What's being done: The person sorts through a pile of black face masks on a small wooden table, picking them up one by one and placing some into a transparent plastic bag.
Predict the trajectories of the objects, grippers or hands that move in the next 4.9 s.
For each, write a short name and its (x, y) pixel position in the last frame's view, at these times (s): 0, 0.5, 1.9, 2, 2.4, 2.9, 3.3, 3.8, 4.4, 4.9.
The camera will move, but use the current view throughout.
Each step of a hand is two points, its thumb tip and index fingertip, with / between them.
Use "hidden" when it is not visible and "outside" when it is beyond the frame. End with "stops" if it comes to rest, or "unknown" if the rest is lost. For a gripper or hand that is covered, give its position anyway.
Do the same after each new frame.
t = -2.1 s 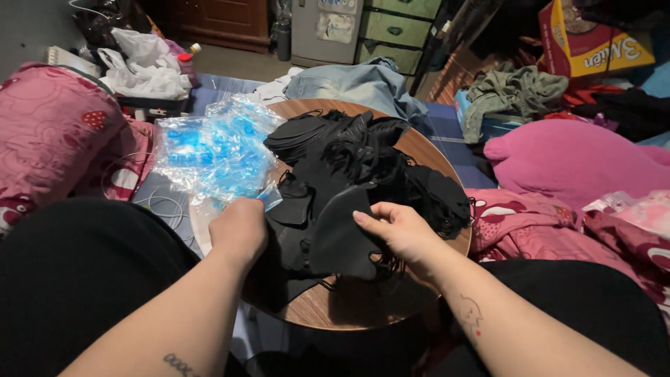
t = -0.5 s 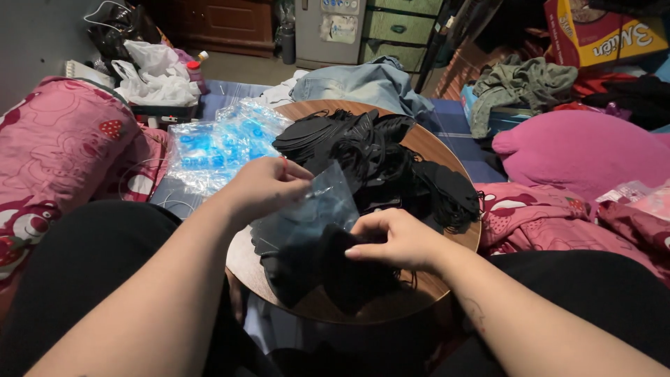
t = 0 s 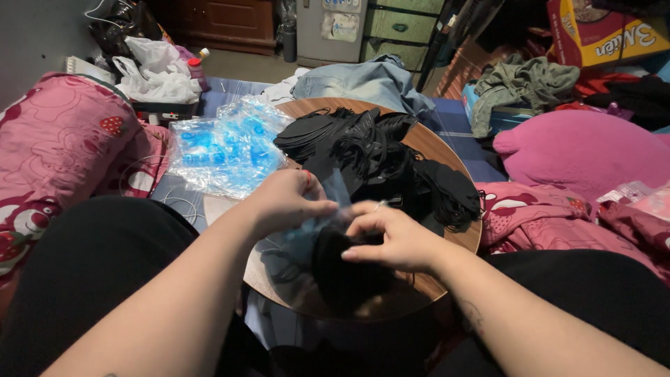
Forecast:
stack of black face masks: (348, 270) (397, 253) (383, 255) (381, 256) (381, 263) (389, 254) (394, 256) (392, 238) (364, 225) (372, 233)
transparent plastic bag: (312, 225) (308, 221) (328, 246) (323, 238) (323, 232) (311, 237) (310, 238) (326, 219) (327, 193) (343, 191)
left hand: (333, 207)/(321, 210) (307, 182)/(290, 189) (335, 218)/(319, 218) (335, 214)/(316, 212) (334, 201)/(318, 207) (313, 208)/(301, 210) (334, 205)/(323, 204) (319, 189)/(310, 193) (332, 165)/(323, 172) (341, 179)/(328, 190)
right hand: (348, 257)/(350, 243) (383, 208)/(370, 194) (362, 221)/(361, 221) (356, 217)/(359, 219) (339, 221)/(355, 230) (371, 219)/(368, 220) (368, 220)/(369, 218) (370, 209)/(366, 203) (362, 190)/(355, 191) (367, 197)/(351, 175)

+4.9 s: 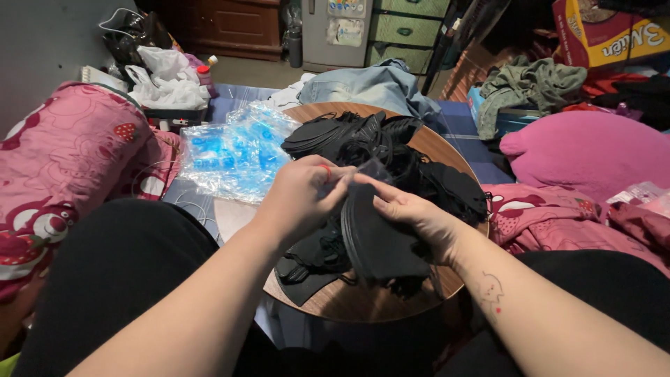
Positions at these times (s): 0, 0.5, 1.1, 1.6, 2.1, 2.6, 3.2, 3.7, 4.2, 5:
stack of black face masks: (379, 236) (385, 219) (388, 221) (388, 220) (363, 198) (378, 203) (369, 215) (356, 204) (351, 208) (343, 173)
transparent plastic bag: (351, 194) (350, 200) (357, 199) (343, 198) (353, 193) (376, 198) (367, 204) (364, 196) (360, 200) (348, 165)
left hand: (348, 182)/(335, 193) (360, 182)/(357, 190) (367, 192)/(359, 202) (381, 198)/(370, 207) (414, 235)/(420, 222) (336, 170)/(328, 189) (374, 195)/(362, 196) (350, 176)/(343, 180) (349, 183)/(342, 186) (329, 155)/(325, 156)
right hand: (374, 199)/(358, 178) (378, 181)/(361, 201) (390, 184)/(377, 198) (391, 184)/(383, 199) (394, 197)/(392, 189) (399, 184)/(396, 179) (379, 197)/(382, 189) (400, 176)/(389, 174) (409, 175)/(399, 197) (366, 174)/(362, 187)

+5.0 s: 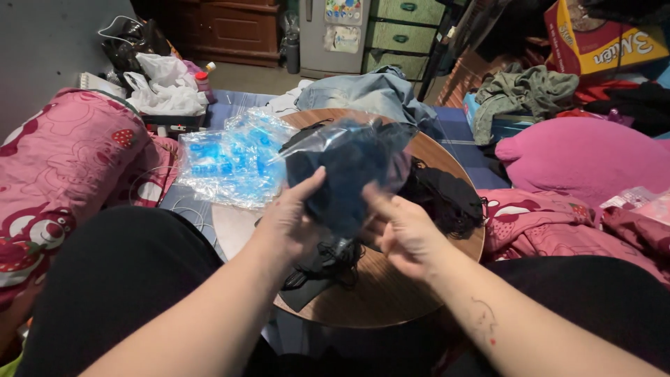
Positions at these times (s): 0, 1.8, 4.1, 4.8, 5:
left hand: (327, 163)/(323, 163) (310, 179)/(320, 192) (314, 195)/(323, 202) (258, 177)/(269, 172) (252, 176)/(264, 173)

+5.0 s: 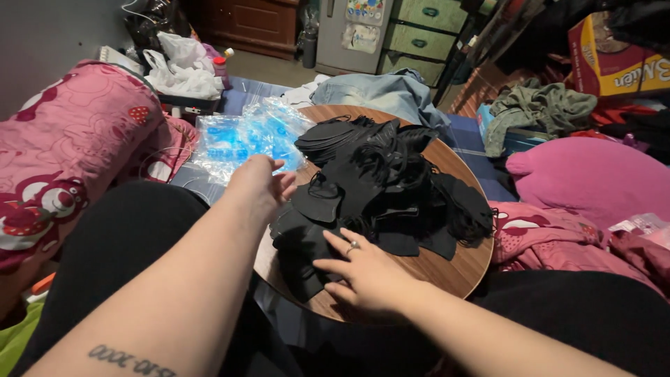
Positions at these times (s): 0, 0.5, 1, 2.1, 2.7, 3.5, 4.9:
black face mask: hidden hidden (332, 253) (342, 259) (339, 259) (368, 233) (340, 203)
left hand: (270, 167)/(281, 164) (276, 175)/(287, 171) (276, 177)/(289, 179) (281, 186)/(297, 188) (288, 191)/(302, 192) (364, 175)/(372, 209) (340, 165)/(330, 180)
right hand: (328, 286)/(317, 261) (326, 296)/(318, 271) (365, 257)/(358, 258) (340, 301)/(334, 252) (352, 283)/(339, 260) (377, 196)/(375, 189) (351, 270)/(341, 261)

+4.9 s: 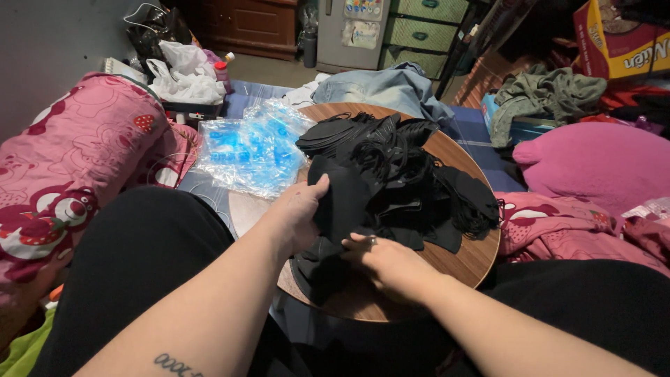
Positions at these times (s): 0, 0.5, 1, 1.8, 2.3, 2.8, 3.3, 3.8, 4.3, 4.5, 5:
black face mask: (340, 201) (334, 198) (355, 215) (366, 224) (340, 192) (332, 192) (353, 218) (357, 219) (363, 222) (350, 200) (321, 180)
black face mask: (333, 262) (363, 219) (374, 221) (374, 225) hidden hidden hidden hidden hidden hidden hidden
black face mask: hidden hidden hidden hidden (333, 260) (337, 248) (366, 215) (369, 218) (370, 222) hidden hidden
left hand: (338, 163)/(330, 179) (333, 172)/(328, 194) (356, 154)/(383, 200) (386, 192)/(387, 207) (339, 156)/(338, 170) (330, 155)/(326, 170) (367, 189)/(370, 202) (330, 152)/(376, 195) (382, 192)/(379, 203) (355, 167)/(350, 180) (312, 154)/(323, 165)
right hand: (356, 267)/(346, 259) (383, 201)/(370, 192) (381, 192)/(380, 187) (379, 193)/(381, 188) (367, 279)/(348, 242) (366, 252)/(351, 242) (370, 198)/(376, 188) (377, 199)/(383, 187) (376, 200)/(382, 189) (392, 184)/(391, 187) (326, 277)/(322, 242)

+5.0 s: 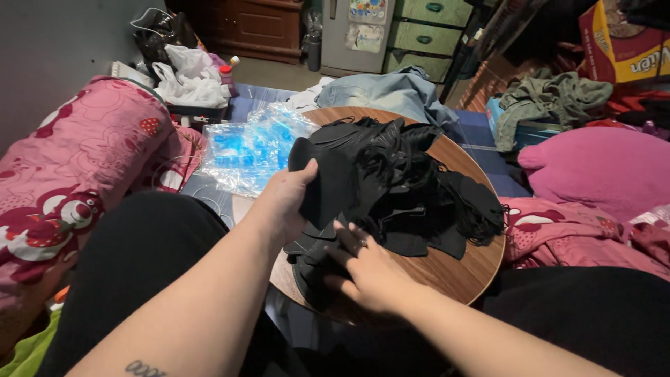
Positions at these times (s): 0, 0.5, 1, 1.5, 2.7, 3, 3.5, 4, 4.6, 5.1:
black face mask: (325, 183) (320, 180) (325, 193) (362, 228) (366, 223) (327, 183) (333, 189) (336, 194) (323, 185) (321, 190)
black face mask: (319, 262) (330, 243) (363, 221) (377, 234) hidden hidden hidden hidden hidden hidden
black face mask: hidden hidden hidden hidden hidden (324, 267) (324, 267) (327, 262) (337, 254) (367, 222)
left hand: (316, 157)/(327, 168) (312, 145)/(308, 158) (336, 170)/(326, 183) (354, 162)/(382, 206) (395, 199)/(384, 203) (331, 154)/(326, 161) (325, 167)/(332, 170) (328, 173)/(331, 175) (321, 156)/(314, 167) (327, 160)/(318, 168)
right hand: (330, 281)/(326, 245) (346, 246)/(341, 235) (381, 191)/(395, 158) (370, 201)/(375, 178) (384, 190)/(379, 181) (366, 252)/(366, 231) (317, 316)/(314, 262) (334, 321)/(303, 294) (349, 246)/(353, 237) (356, 203)/(367, 182)

